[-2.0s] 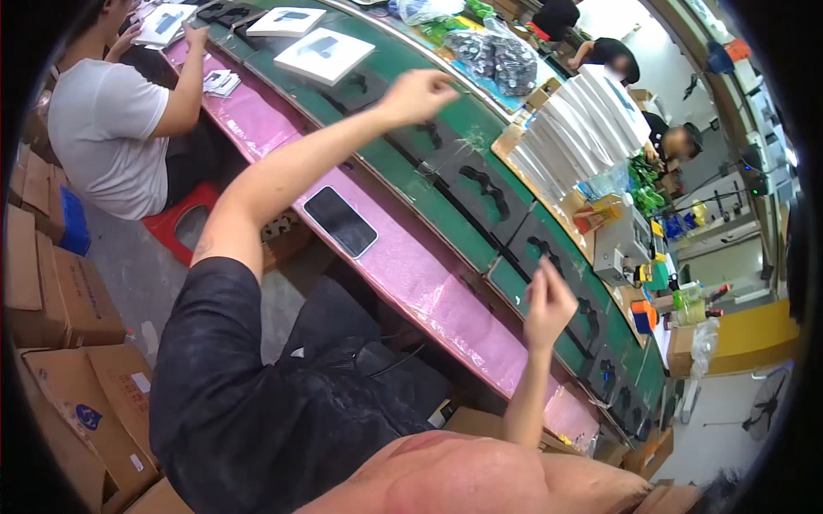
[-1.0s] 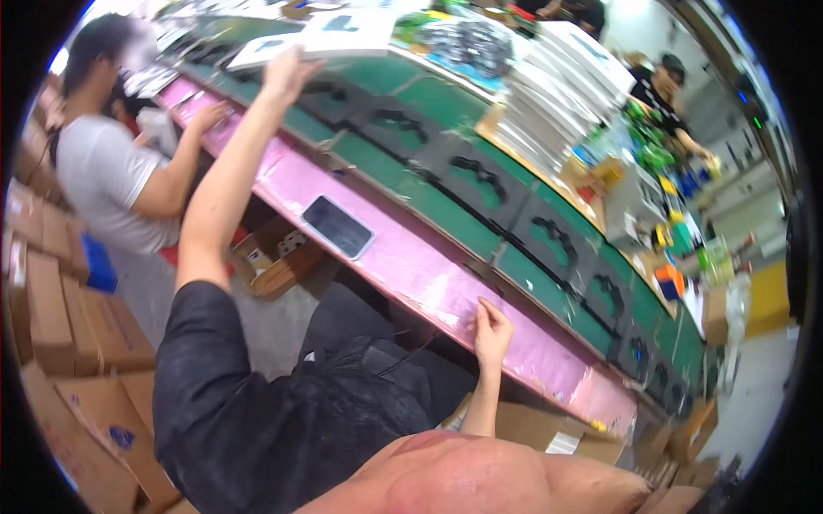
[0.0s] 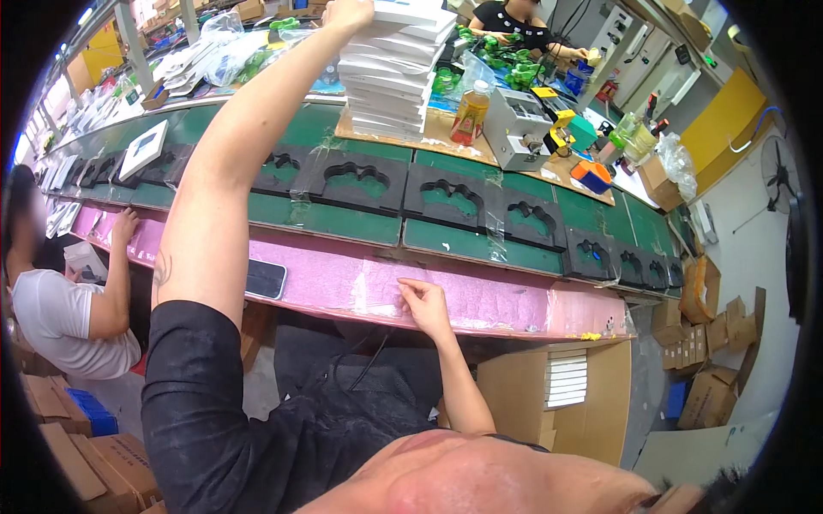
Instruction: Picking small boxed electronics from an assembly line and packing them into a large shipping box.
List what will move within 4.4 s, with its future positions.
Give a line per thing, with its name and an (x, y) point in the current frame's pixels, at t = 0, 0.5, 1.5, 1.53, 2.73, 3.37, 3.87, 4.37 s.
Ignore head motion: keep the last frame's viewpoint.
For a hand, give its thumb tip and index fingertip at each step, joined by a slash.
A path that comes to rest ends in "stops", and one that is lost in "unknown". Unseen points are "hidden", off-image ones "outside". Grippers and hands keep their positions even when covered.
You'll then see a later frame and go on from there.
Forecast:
white product box with blue picture: (405, 8) (378, 5) (430, 33) (430, 33) (590, 290) (563, 335) (555, 423) (563, 408)
left hand: outside/(363, 2) (346, 11)/(332, 3) (398, 30)/(415, 21) (398, 36)/(417, 25) (563, 280)/(559, 263) (535, 303)/(551, 279) (461, 245)/(470, 237) (424, 239)/(429, 234)
right hand: (402, 288)/(398, 282) (395, 285)/(393, 280) (447, 288)/(446, 274) (452, 282)/(452, 267) (592, 341)/(605, 321) (595, 368)/(613, 352) (568, 421)/(568, 424) (553, 389)/(540, 398)

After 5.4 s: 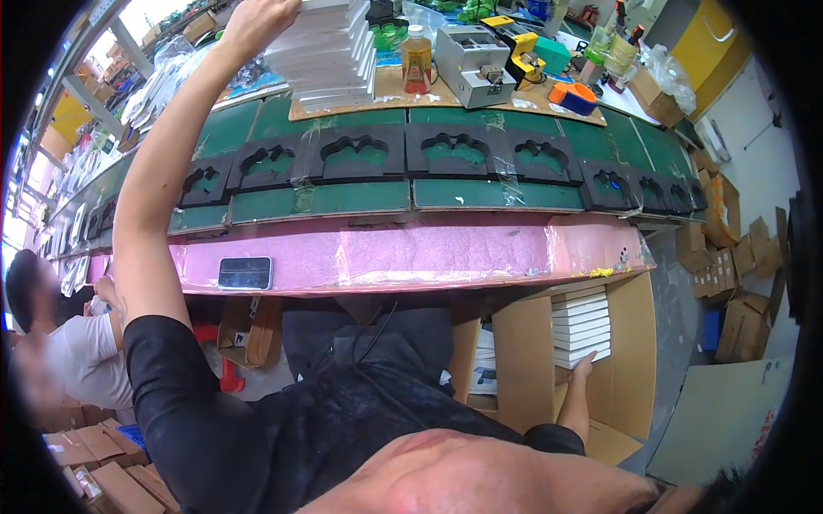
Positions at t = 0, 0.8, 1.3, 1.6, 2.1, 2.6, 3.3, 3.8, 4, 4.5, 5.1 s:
white product box with blue picture: (583, 356) (589, 370) hidden hidden hidden hidden hidden (566, 392) (566, 392) (567, 387) (584, 366)
white product box with blue picture: (321, 5) (523, 209) (640, 387) (605, 370) (600, 358) (594, 353) (594, 387) (576, 413) (579, 411) (580, 417) (591, 394)
bunch of white product boxes: (581, 337) (581, 337) (581, 337) (581, 337) (581, 337) (581, 337) (581, 337) (581, 337) (581, 337) (577, 359) (601, 355)
left hand: (301, 10)/outside (410, 193)/(426, 183) (544, 339)/(566, 342) (577, 358)/(593, 363) (590, 324)/(609, 321) (545, 370)/(551, 353) (537, 344)/(553, 336) (558, 345)/(558, 339) (567, 347)/(568, 342) (541, 400)/(547, 399) (547, 362)/(564, 372)
right hand: (597, 348)/(580, 357) (611, 372)/(603, 383) (618, 349)/(598, 345) (625, 347)/(596, 334) (602, 352)/(592, 342) (602, 359)/(595, 349) (603, 384)/(593, 381) (578, 407)/(578, 412) (575, 409)/(576, 409) (571, 420)/(572, 421) (567, 388)/(566, 390)

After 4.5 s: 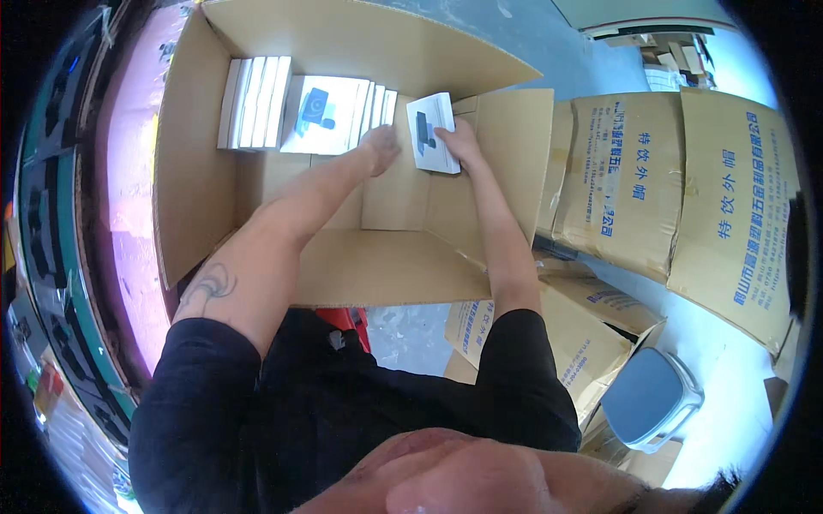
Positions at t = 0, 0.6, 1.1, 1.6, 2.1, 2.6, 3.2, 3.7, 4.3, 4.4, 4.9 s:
white product box with blue picture: (388, 111) (361, 92) (320, 98) hidden hidden hidden hidden hidden hidden hidden hidden
white product box with blue picture: (433, 132) (397, 123) (329, 109) (307, 110) (312, 112) (312, 112) (312, 112) hidden hidden hidden hidden
white product box with blue picture: hidden hidden hidden hidden hidden hidden hidden (365, 119) (350, 101) stops
bunch of white product boxes: (337, 116) (335, 93) (304, 109) (275, 119) stops
left hand: (387, 161)/(390, 146) (323, 165)/(350, 136) (261, 188)/(269, 147) (249, 182)/(244, 161) unknown
right hand: (437, 129)/(440, 123) (382, 129)/(386, 126) (313, 104)/(324, 96) (283, 107)/(289, 100) (312, 86)/(330, 74) (323, 72)/(336, 67) (328, 87)/(345, 79) (328, 126)/(319, 120) (360, 106)/(331, 106) (355, 102)/(329, 101) (357, 101)/(341, 98)

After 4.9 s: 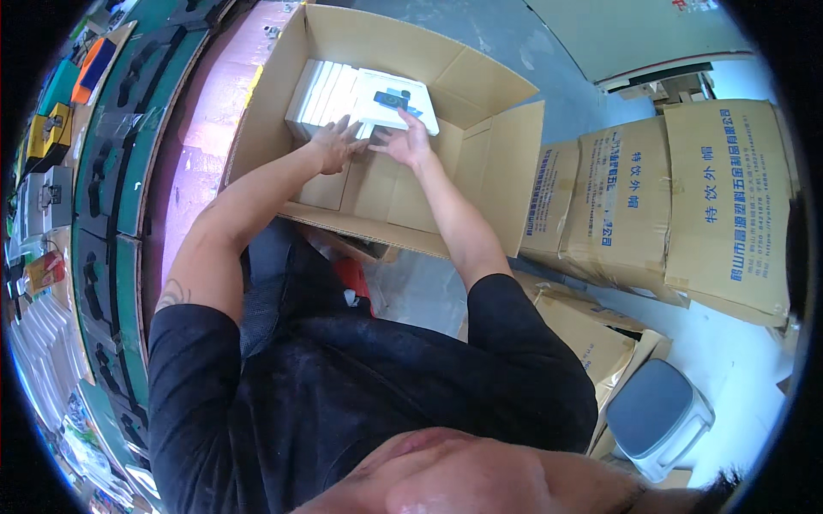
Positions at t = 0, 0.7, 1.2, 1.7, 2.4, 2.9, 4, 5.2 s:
white product box with blue picture: (395, 102) (383, 124) (381, 127) (359, 117) (395, 106) stops
white product box with blue picture: hidden hidden hidden hidden hidden hidden (367, 91) (451, 128)
left hand: (343, 168)/(369, 138) (341, 160)/(367, 140) (338, 169)/(366, 141) (332, 175)/(354, 152) unknown
right hand: (401, 108)/(388, 109) (391, 122)/(398, 111) (376, 124)/(384, 119) (368, 120)/(367, 117) (395, 97)/(395, 107) (385, 97)/(387, 109) (400, 109)/(379, 110) (449, 114)/(451, 122)

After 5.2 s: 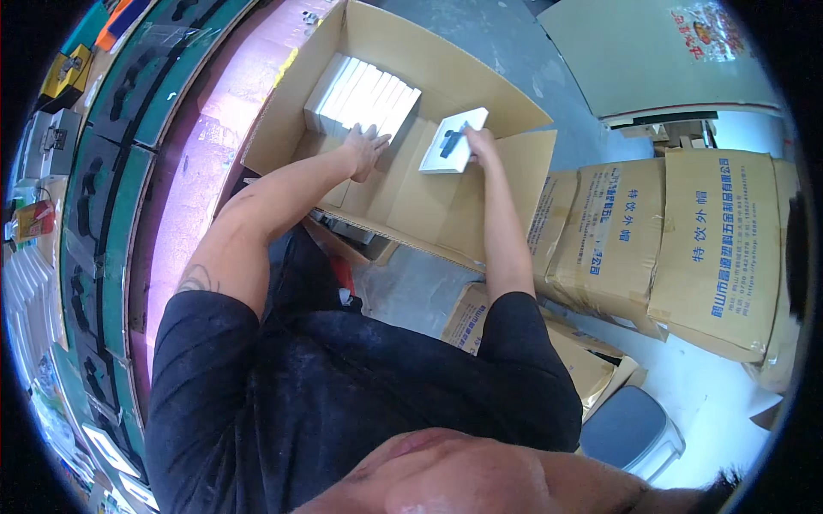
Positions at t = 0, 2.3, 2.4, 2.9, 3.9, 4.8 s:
white product box with blue picture: hidden (391, 108) (401, 111) (416, 118) (407, 115) (405, 120)
left hand: (360, 171)/(379, 144) (397, 145)/(389, 148) (399, 154)/(390, 151) (367, 175)/(390, 147) (233, 232)/(231, 196) unknown
right hand: (453, 127)/(453, 136) (414, 110)/(390, 109) (419, 111)/(397, 109) (440, 116)/(427, 115) (396, 103)/(404, 106) (375, 128)/(421, 96)

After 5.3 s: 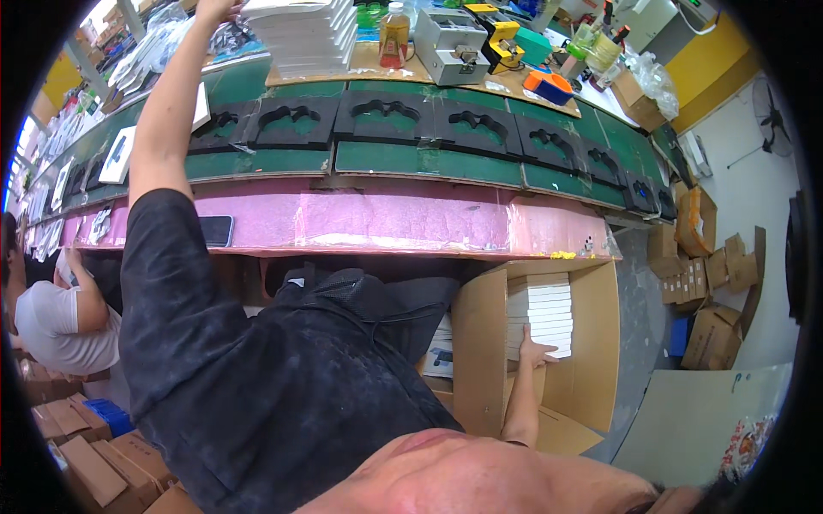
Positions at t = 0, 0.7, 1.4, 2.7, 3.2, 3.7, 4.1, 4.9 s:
white product box with blue picture: (283, 5) (303, 16) (586, 362) (553, 359) (548, 367) (548, 367) (548, 367) hidden
white product box with blue picture: hidden hidden hidden hidden (357, 15) (327, 9) (271, 15) (561, 365)
left hand: (228, 8)/(229, 1) (266, 53)/(277, 49) (538, 364)/(534, 359) (493, 366)/(513, 360) (510, 267)/(517, 256) (296, 14)/(276, 28) (239, 15)/(249, 14) (543, 372)/(535, 366)
right hand: (525, 325)/(559, 349) (554, 330)/(550, 332) (570, 378)/(555, 351) (545, 349)/(532, 353) (541, 362)/(531, 359) (550, 363)/(537, 369) (558, 358)/(548, 358) (559, 374)/(548, 359)

